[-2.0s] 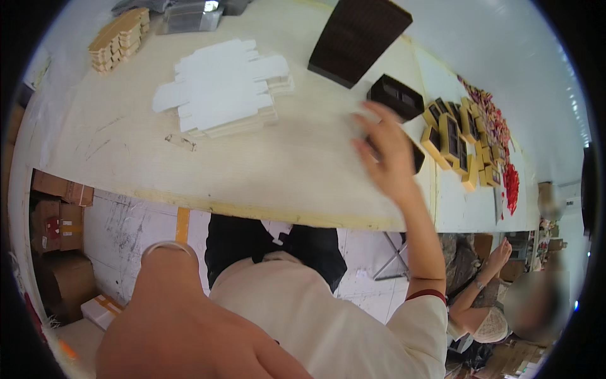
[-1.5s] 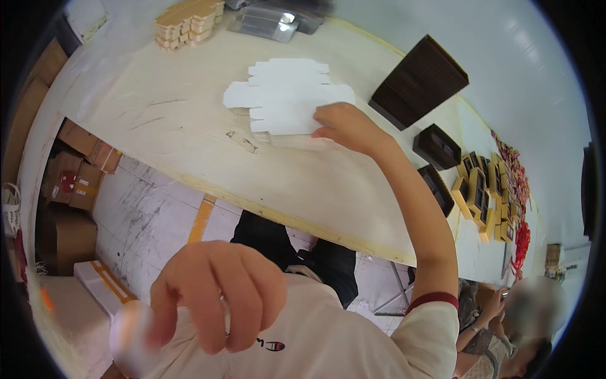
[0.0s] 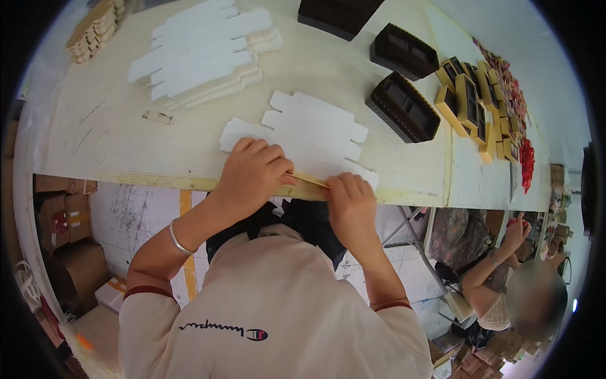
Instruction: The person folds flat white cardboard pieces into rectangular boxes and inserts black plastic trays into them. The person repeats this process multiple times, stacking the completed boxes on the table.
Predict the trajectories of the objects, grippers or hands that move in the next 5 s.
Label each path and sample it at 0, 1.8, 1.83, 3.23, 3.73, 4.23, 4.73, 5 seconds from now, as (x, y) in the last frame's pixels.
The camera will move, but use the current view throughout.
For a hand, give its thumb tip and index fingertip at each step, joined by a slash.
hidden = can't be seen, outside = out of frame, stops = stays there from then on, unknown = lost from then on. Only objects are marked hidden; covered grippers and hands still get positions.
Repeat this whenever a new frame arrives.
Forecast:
white and gold cardboard box blank: (303, 144) (332, 160) (335, 159) (337, 147) (328, 143) (346, 131) (336, 131) (337, 135)
left hand: (291, 183)/(284, 173) (283, 180)/(281, 160) (282, 184)/(279, 161) (297, 191)/(300, 172) (299, 179)/(295, 175) (308, 165)/(311, 145) (303, 178)/(297, 172) (297, 179)/(294, 173)
right hand: (325, 193)/(328, 185) (295, 191)/(299, 180) (294, 189)/(298, 180) (303, 186)/(314, 184) (322, 211)/(310, 185) (313, 176)/(329, 145) (315, 185)/(316, 177) (316, 185)/(319, 180)

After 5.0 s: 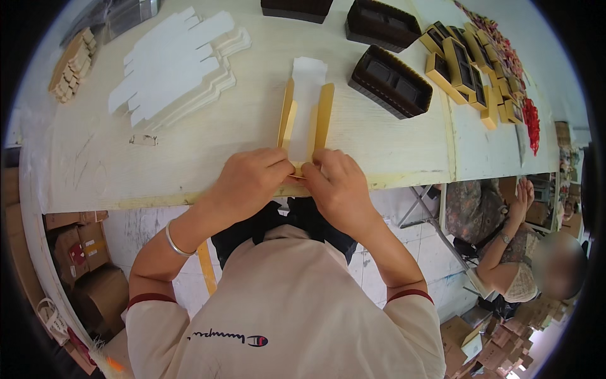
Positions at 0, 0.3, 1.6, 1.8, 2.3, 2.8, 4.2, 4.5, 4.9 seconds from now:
white and gold cardboard box blank: (303, 128) (302, 127) (249, 147) (253, 143) (254, 140) (244, 135) (293, 144) (283, 147) (223, 164)
black plastic tray: hidden hidden hidden hidden hidden hidden (437, 113) (421, 105) (266, 162)
left hand: (288, 177)/(283, 171) (285, 175)/(281, 171) (272, 179)/(271, 170) (272, 180)/(274, 173) (277, 178)/(270, 176) (270, 159)/(271, 146) (251, 169)/(250, 119) (256, 169)/(251, 114) (276, 186)/(255, 107)
right hand: (309, 180)/(310, 174) (303, 182)/(303, 175) (287, 178)/(290, 174) (291, 179)/(288, 175) (309, 197)/(288, 182) (287, 173)/(286, 151) (411, 125)/(418, 122) (417, 113)/(422, 109) (320, 97)/(325, 106)

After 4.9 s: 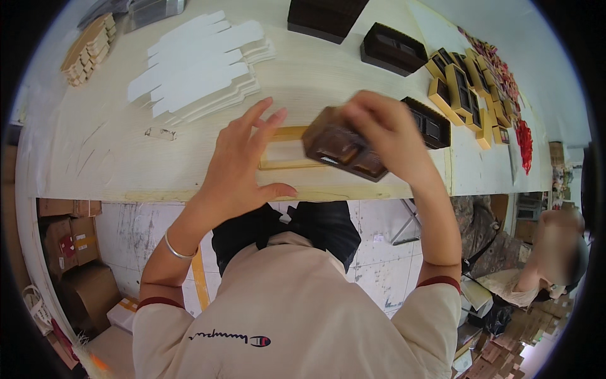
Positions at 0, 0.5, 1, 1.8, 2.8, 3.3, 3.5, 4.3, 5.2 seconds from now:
white and gold cardboard box blank: (289, 149) (306, 158) (294, 159) (284, 155) (459, 84) (460, 93) stops
black plastic tray: (347, 145) (316, 144) (294, 148) (284, 146) (465, 84) (463, 92) stops
white and gold cardboard box blank: (194, 63) (194, 63) (194, 63) (194, 63) (194, 63) (197, 61) (192, 60) (314, 150) (327, 140)
left hand: (292, 189)/(284, 113) (292, 177)/(283, 121) (266, 171)/(283, 118) (288, 186)/(296, 128) unknown
right hand: (344, 110)/(346, 119) (346, 177)/(333, 127) (315, 172)/(310, 145) (294, 215)/(300, 156) (453, 72)/(462, 59) (234, 92)/(227, 67) (235, 76)/(235, 69) (342, 188)/(349, 176) (331, 179)/(334, 175)

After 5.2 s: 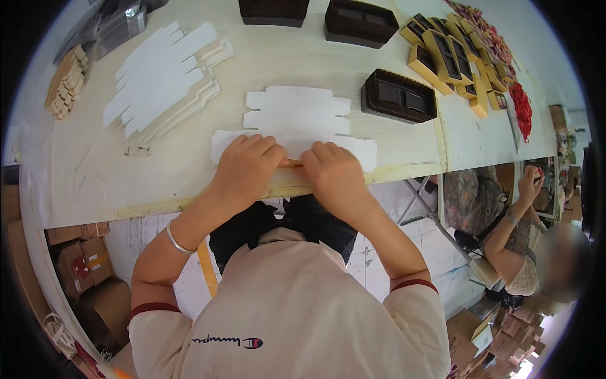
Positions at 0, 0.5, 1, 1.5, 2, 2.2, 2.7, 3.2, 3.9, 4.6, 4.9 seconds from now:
white and gold cardboard box blank: (295, 131) (270, 146) (274, 176) (276, 170) (278, 171) (277, 154) (278, 152) (277, 146) (275, 139) (277, 130) (283, 144)
left hand: (275, 163)/(272, 163) (255, 167)/(239, 127) (257, 149)/(266, 140) (268, 186)/(266, 171) (262, 196)/(253, 185) (270, 191)/(262, 179) (255, 209)/(261, 180) (280, 190)/(272, 182) (274, 166)/(270, 153) (268, 185)/(272, 178) (243, 185)/(255, 184)
right hand: (307, 170)/(309, 165) (265, 219)/(262, 199) (311, 203)/(306, 190) (284, 200)/(274, 188) (324, 172)/(326, 162) (298, 194)/(289, 171) (295, 197)/(293, 180) (285, 194)/(279, 171) (290, 181)/(291, 170) (299, 185)/(285, 176) (315, 148)/(313, 137)

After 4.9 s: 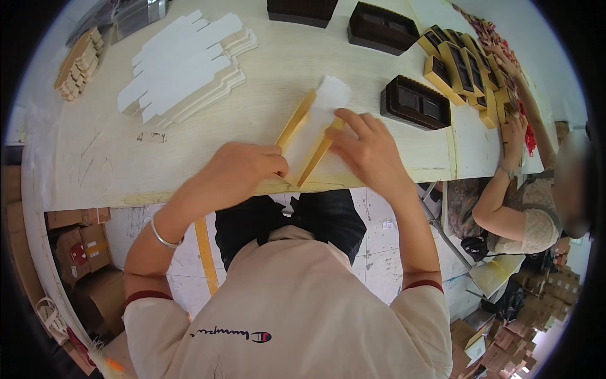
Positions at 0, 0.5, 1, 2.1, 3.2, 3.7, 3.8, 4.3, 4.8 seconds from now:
white and gold cardboard box blank: (307, 140) (286, 157) (285, 154) (287, 144) (296, 141) (300, 141) (301, 146) (313, 143) (312, 139)
left hand: (263, 177)/(275, 177) (267, 197)/(274, 175) (279, 199)/(277, 189) (285, 178)/(286, 155) (283, 179)/(277, 174) (288, 187)/(276, 176) (297, 196)/(277, 176) (308, 189)/(291, 170) (296, 165)/(296, 118)
right hand: (336, 147)/(335, 136) (336, 180)/(315, 158) (308, 187)/(309, 181) (305, 183)/(302, 163) (302, 185)/(300, 176) (304, 197)/(292, 182) (314, 184)/(298, 161) (328, 123)/(323, 110) (419, 116)/(421, 105)

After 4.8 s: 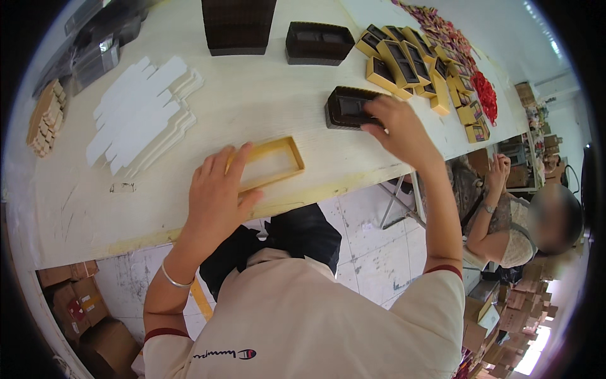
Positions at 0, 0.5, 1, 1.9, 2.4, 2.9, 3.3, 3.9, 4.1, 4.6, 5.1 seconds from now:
white and gold cardboard box blank: (265, 165) (268, 160) (254, 174) (273, 186) (259, 177) (262, 176) (264, 183) (430, 72) (392, 65) (383, 66) (383, 66)
black plastic tray: (358, 106) (378, 76) (294, 169) (277, 171) (262, 169) (263, 168) (265, 177) (433, 70) (397, 63) (387, 64) (387, 64)
white and gold cardboard box blank: (135, 114) (135, 114) (135, 114) (135, 114) (135, 114) (135, 114) (135, 114) (135, 114) (134, 114) (134, 110) (253, 183)
left hand: (255, 192)/(246, 149) (256, 188)/(249, 143) (255, 199)/(253, 138) (251, 194)/(254, 139) (240, 188)/(248, 140) (264, 195)/(266, 146) (250, 198)/(259, 156) (162, 167)/(145, 135) (147, 173)/(135, 149) (141, 152)/(136, 136) (243, 239)/(246, 232)
right hand: (364, 120)/(364, 109) (380, 100)/(383, 95) (272, 149)/(281, 145) (309, 191)/(292, 161) (303, 204)/(287, 165) (294, 199)/(283, 175) (275, 209)/(268, 182) (424, 67)/(432, 47) (387, 72)/(392, 47) (327, 125)/(320, 101) (287, 231)/(284, 213)

